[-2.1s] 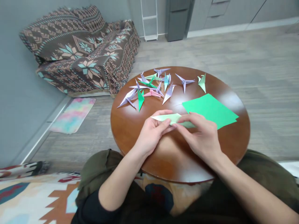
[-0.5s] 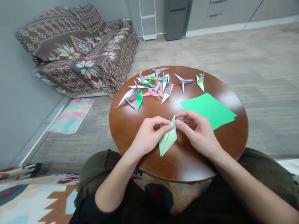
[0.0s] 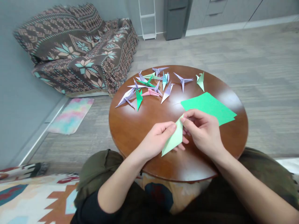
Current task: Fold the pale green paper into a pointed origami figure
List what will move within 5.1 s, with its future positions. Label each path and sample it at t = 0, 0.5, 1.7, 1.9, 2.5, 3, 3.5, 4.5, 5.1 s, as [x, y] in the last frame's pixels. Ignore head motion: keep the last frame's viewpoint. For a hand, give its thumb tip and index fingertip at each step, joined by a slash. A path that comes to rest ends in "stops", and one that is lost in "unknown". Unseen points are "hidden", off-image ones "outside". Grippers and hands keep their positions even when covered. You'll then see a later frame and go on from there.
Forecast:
left hand: [182, 124]/[187, 135] [185, 125]/[185, 138] [183, 122]/[186, 140] [181, 122]/[185, 139] [183, 125]/[186, 138] [182, 126]/[185, 139] [184, 126]/[186, 135] [174, 129]/[173, 134] [170, 129]/[170, 138]
right hand: [180, 118]/[182, 123] [173, 122]/[178, 126] [178, 120]/[181, 130] [172, 125]/[178, 128] [173, 124]/[179, 127] [179, 116]/[181, 130] [179, 116]/[182, 124] [178, 128]/[180, 135] [177, 130]/[179, 137]

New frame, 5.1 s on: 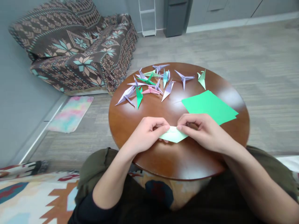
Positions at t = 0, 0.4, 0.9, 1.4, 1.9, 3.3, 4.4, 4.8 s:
pale green folded paper: [174, 134] [173, 138] [174, 134] [173, 137] [169, 132] [171, 113] [171, 115] [171, 116]
left hand: [172, 127]/[171, 136] [171, 136]/[170, 139] [170, 128]/[169, 129] [170, 133]/[170, 136] [166, 128]/[163, 131] [174, 125]/[174, 114] [174, 119]/[168, 122] [174, 119]/[163, 119]
right hand: [178, 129]/[180, 135] [174, 134]/[177, 141] [178, 129]/[181, 136] [176, 135]/[177, 140] [181, 133]/[181, 136] [182, 113]/[183, 113] [176, 121]/[183, 126] [174, 122]/[182, 126]

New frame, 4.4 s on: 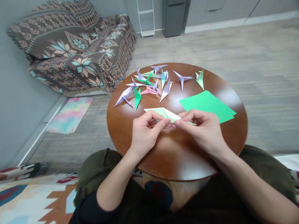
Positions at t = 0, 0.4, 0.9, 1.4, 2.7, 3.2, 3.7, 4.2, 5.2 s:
pale green folded paper: [168, 116] [168, 116] [167, 117] [169, 120] [175, 125] [171, 126] [172, 126] [171, 128] [174, 131]
left hand: [172, 120]/[166, 123] [171, 119]/[161, 120] [168, 118]/[167, 118] [151, 108]/[144, 92] [174, 130]/[174, 136] [178, 127]/[176, 136] [179, 126]/[178, 138] [179, 126]/[179, 136] [170, 118]/[173, 120]
right hand: [174, 122]/[180, 127] [171, 123]/[179, 126] [172, 125]/[181, 130] [176, 122]/[175, 121] [181, 122]/[181, 128] [171, 127]/[175, 128] [171, 125]/[178, 129] [171, 127]/[176, 128] [172, 124]/[172, 130]

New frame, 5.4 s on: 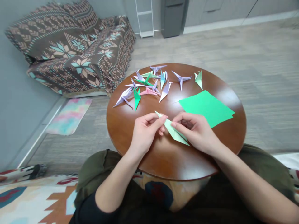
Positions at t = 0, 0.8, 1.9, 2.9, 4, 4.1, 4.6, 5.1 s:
pale green folded paper: [173, 130] [172, 130] [169, 128] [172, 124] [173, 132] [173, 132] [171, 128] [171, 131]
left hand: [167, 117]/[168, 120] [171, 124]/[165, 123] [163, 126]/[162, 126] [149, 116]/[150, 114] [156, 117]/[156, 118] [154, 115]/[154, 117] [165, 130]/[167, 133] [165, 133]/[165, 136]
right hand: [171, 124]/[173, 129] [172, 125]/[171, 130] [176, 127]/[177, 130] [178, 121]/[180, 125] [170, 129]/[174, 134] [171, 129]/[175, 135] [170, 131]/[172, 134] [169, 133]/[172, 138]

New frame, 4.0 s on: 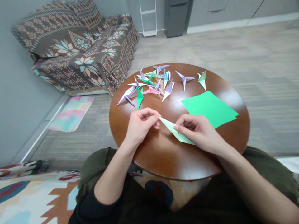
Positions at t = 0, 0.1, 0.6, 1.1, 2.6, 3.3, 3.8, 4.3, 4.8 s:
pale green folded paper: [176, 131] [176, 131] [174, 128] [174, 130] [179, 128] [180, 123] [175, 125] [177, 132] [173, 127]
left hand: [159, 116]/[159, 117] [157, 115]/[157, 116] [168, 129]/[169, 132] [167, 133]/[168, 136] [156, 127]/[155, 127] [158, 118]/[157, 121] [170, 119]/[167, 122] [165, 118]/[163, 121] [170, 118]/[165, 124]
right hand: [173, 129]/[177, 134] [174, 129]/[177, 134] [173, 130]/[174, 133] [172, 132]/[175, 138] [176, 130]/[179, 137] [177, 125]/[178, 132] [169, 134]/[168, 118] [174, 130]/[177, 135] [174, 127]/[176, 133]

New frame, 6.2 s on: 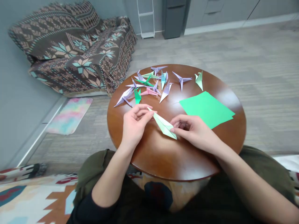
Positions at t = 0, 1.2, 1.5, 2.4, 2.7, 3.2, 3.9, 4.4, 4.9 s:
pale green folded paper: [164, 125] [168, 111] [165, 107] [159, 97] [165, 102] [161, 94] stops
left hand: [155, 112]/[151, 108] [163, 119]/[161, 119] [160, 109]/[159, 112] [162, 97]/[162, 102] [163, 100]/[162, 104] [161, 99]/[161, 97] [162, 101]/[161, 99] [164, 102]/[162, 102] [166, 99]/[162, 101]
right hand: [170, 131]/[170, 130] [178, 110]/[182, 99] [180, 108]/[178, 100] [170, 91]/[171, 99] [165, 98]/[167, 99] [167, 94]/[170, 96] [165, 105]/[166, 102] [165, 104]/[166, 105] [163, 100]/[168, 105]

